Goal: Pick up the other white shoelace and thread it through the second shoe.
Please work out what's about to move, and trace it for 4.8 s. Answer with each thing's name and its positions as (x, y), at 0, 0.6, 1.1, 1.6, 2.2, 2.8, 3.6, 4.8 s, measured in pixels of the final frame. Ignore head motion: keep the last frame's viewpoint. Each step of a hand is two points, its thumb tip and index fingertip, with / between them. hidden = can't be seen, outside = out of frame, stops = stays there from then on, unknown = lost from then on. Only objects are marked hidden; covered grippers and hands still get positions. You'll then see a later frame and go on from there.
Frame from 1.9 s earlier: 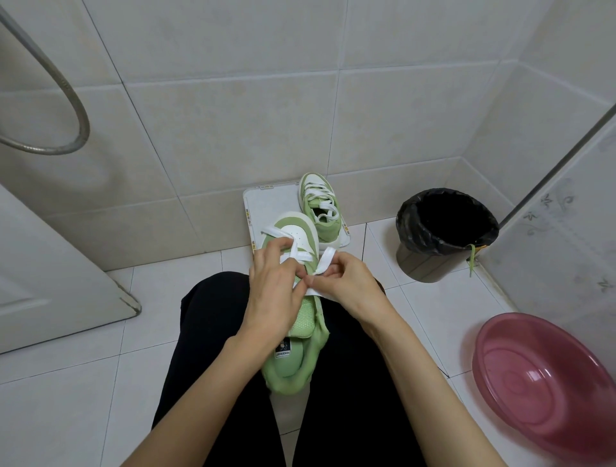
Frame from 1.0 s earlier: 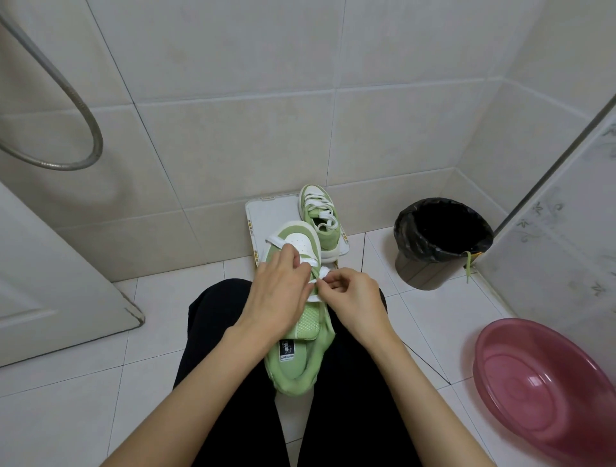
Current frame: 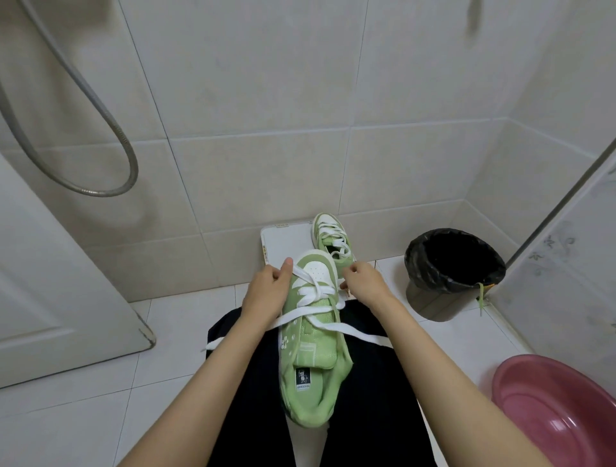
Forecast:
left hand: (289, 258)/(287, 284) (298, 243)/(301, 240) (316, 313)/(310, 301) (233, 303)/(234, 316) (320, 314)/(299, 288) (233, 299)/(225, 317) (300, 319)/(297, 320) (307, 298)/(303, 299)
right hand: (348, 271)/(344, 281) (328, 277)/(327, 266) (371, 289)/(366, 281) (344, 310)/(353, 330) (337, 311)/(349, 329) (340, 308)/(346, 325) (356, 330)/(371, 352) (332, 311)/(333, 312)

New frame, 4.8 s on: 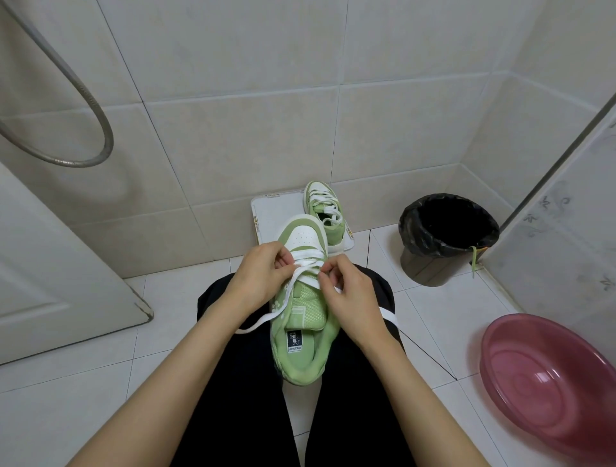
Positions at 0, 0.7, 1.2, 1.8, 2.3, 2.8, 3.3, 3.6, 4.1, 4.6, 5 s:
white shoelace: (306, 269) (305, 267) (306, 269) (310, 267) (304, 269) (306, 269) (309, 274) (308, 273) (307, 274) (316, 276) (327, 263)
left hand: (295, 263)/(291, 264) (295, 268)/(293, 263) (288, 266)/(287, 268) (297, 258)/(297, 255) (282, 272)/(291, 264) (289, 282)/(285, 276) (291, 287)/(282, 295) (242, 277)/(237, 291) (218, 280)/(225, 280) (303, 298)/(306, 269) (308, 254)/(309, 254)
right hand: (321, 275)/(322, 276) (320, 275)/(323, 276) (317, 276)/(322, 277) (320, 276)/(324, 276) (312, 283)/(323, 278) (323, 278)/(325, 280) (358, 290)/(352, 287) (389, 284)/(379, 288) (395, 303)/(382, 296) (396, 279)/(377, 279) (405, 288)/(395, 291)

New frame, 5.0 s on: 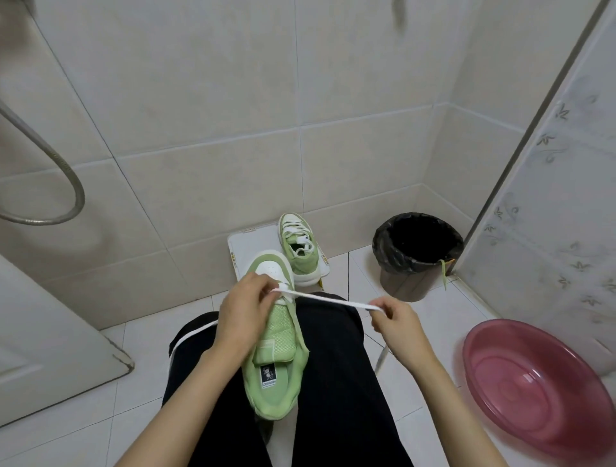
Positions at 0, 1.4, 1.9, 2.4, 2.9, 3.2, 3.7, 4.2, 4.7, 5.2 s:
green and white sneaker: (273, 334) (281, 319) (280, 322) (280, 322) (278, 321) (277, 321) (275, 321) (271, 321) (262, 322) (274, 322)
white shoelace: (296, 294) (290, 279) (286, 286) (284, 287) (282, 288) (281, 287) (272, 296) (267, 292) (247, 302) (271, 293)
left hand: (278, 288)/(278, 288) (279, 303)/(283, 300) (296, 317)/(288, 302) (294, 318)/(290, 303) (295, 311)/(293, 302) (283, 313)/(283, 312) (209, 311)/(211, 314) (208, 320)/(213, 314) (195, 307)/(204, 312) (233, 300)/(237, 306)
right hand: (372, 310)/(363, 314) (323, 295)/(321, 298) (317, 299)/(313, 293) (311, 303)/(308, 297) (301, 305)/(302, 300) (290, 307)/(297, 294) (301, 310)/(307, 292) (220, 309)/(219, 310) (256, 313)/(248, 306) (299, 265)/(291, 271)

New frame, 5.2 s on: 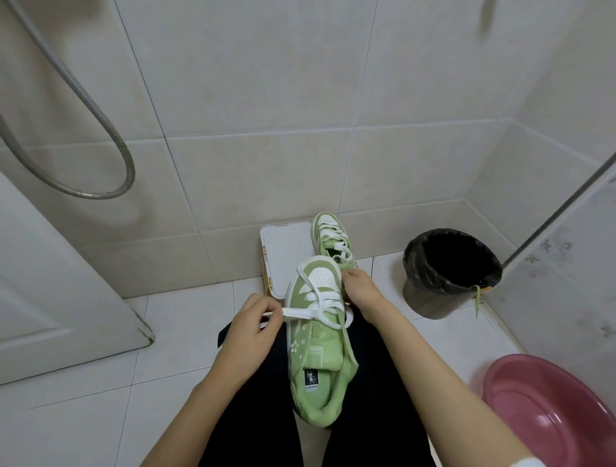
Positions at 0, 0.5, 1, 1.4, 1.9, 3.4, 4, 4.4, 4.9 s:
white shoelace: (315, 306) (313, 305) (320, 297) (315, 301) (324, 309) (311, 317) (309, 323) (306, 323) (288, 333)
left hand: (278, 310)/(284, 319) (286, 303)/(290, 310) (280, 285)/(291, 294) (284, 288)/(280, 302) (317, 323)/(314, 326) (255, 320)/(254, 321) (259, 328)/(253, 337) (263, 341)/(255, 351) (243, 365)/(255, 374)
right hand: (342, 278)/(335, 285) (335, 304)/(327, 299) (337, 251)/(333, 239) (344, 282)/(340, 280) (339, 320)/(347, 327) (331, 327)/(333, 305) (327, 338)/(341, 311) (328, 331)/(338, 306) (303, 362)/(292, 342)

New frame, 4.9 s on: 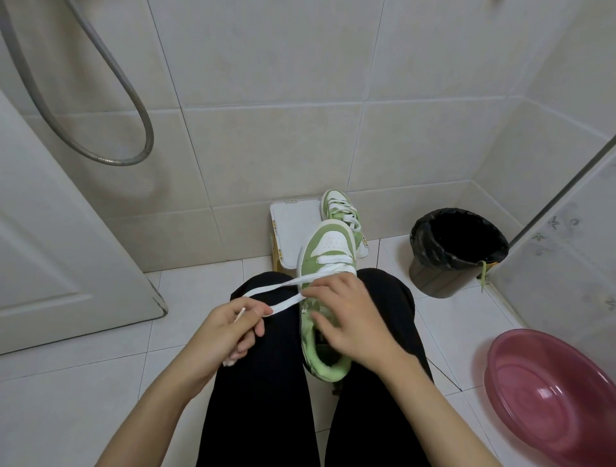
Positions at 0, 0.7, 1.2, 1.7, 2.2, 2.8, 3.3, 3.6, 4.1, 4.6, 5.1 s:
white shoelace: (302, 282) (326, 269) (317, 277) (338, 275) (332, 273) (332, 271) (330, 278) (320, 284) (327, 279) (323, 284) (316, 287)
left hand: (260, 309)/(271, 318) (255, 272)/(265, 266) (302, 239)/(328, 223) (321, 353)/(321, 307) (328, 336)/(327, 320) (322, 292)/(323, 285) (312, 293)/(308, 294) (242, 315)/(243, 320) (279, 289)/(275, 298) (288, 308)/(284, 301) (242, 324)/(240, 333)
right hand: (316, 309)/(305, 291) (399, 257)/(394, 258) (306, 268)/(301, 274) (357, 283)/(354, 284) (339, 287)/(340, 289) (332, 283)/(330, 290) (325, 304)/(334, 278) (336, 303)/(344, 273) (335, 307)/(349, 271) (338, 301)/(347, 284) (336, 305)/(342, 282)

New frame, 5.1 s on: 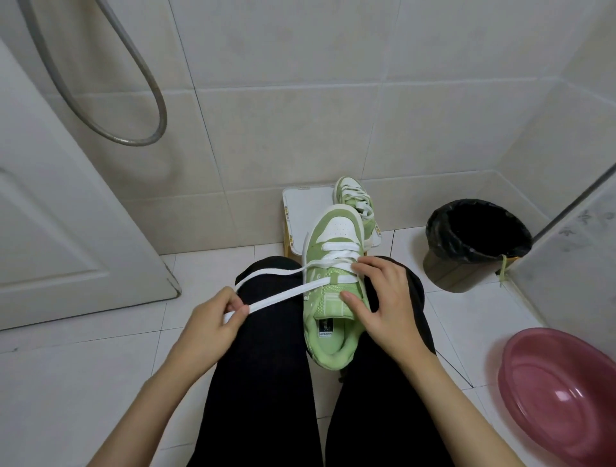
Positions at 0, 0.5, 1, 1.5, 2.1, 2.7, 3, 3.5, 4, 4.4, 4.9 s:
white shoelace: (322, 271) (313, 272) (305, 244) (332, 245) (301, 243) (330, 250) stops
left hand: (247, 303)/(244, 312) (274, 279)/(275, 261) (280, 223)/(284, 221) (223, 261)/(227, 276) (253, 249)/(256, 262) (297, 247)/(295, 256) (307, 270)/(308, 269) (309, 270)/(310, 271) (319, 273)/(320, 273) (314, 271)/(316, 278) (336, 288)/(316, 276)
right hand: (342, 289)/(350, 266) (329, 263)/(332, 246) (300, 252)/(304, 226) (366, 196)/(353, 200) (311, 215)/(304, 208) (336, 269)/(331, 266) (327, 271)/(329, 269) (331, 275)/(325, 270) (329, 271)/(324, 267) (330, 278)/(321, 269) (330, 278)/(327, 278)

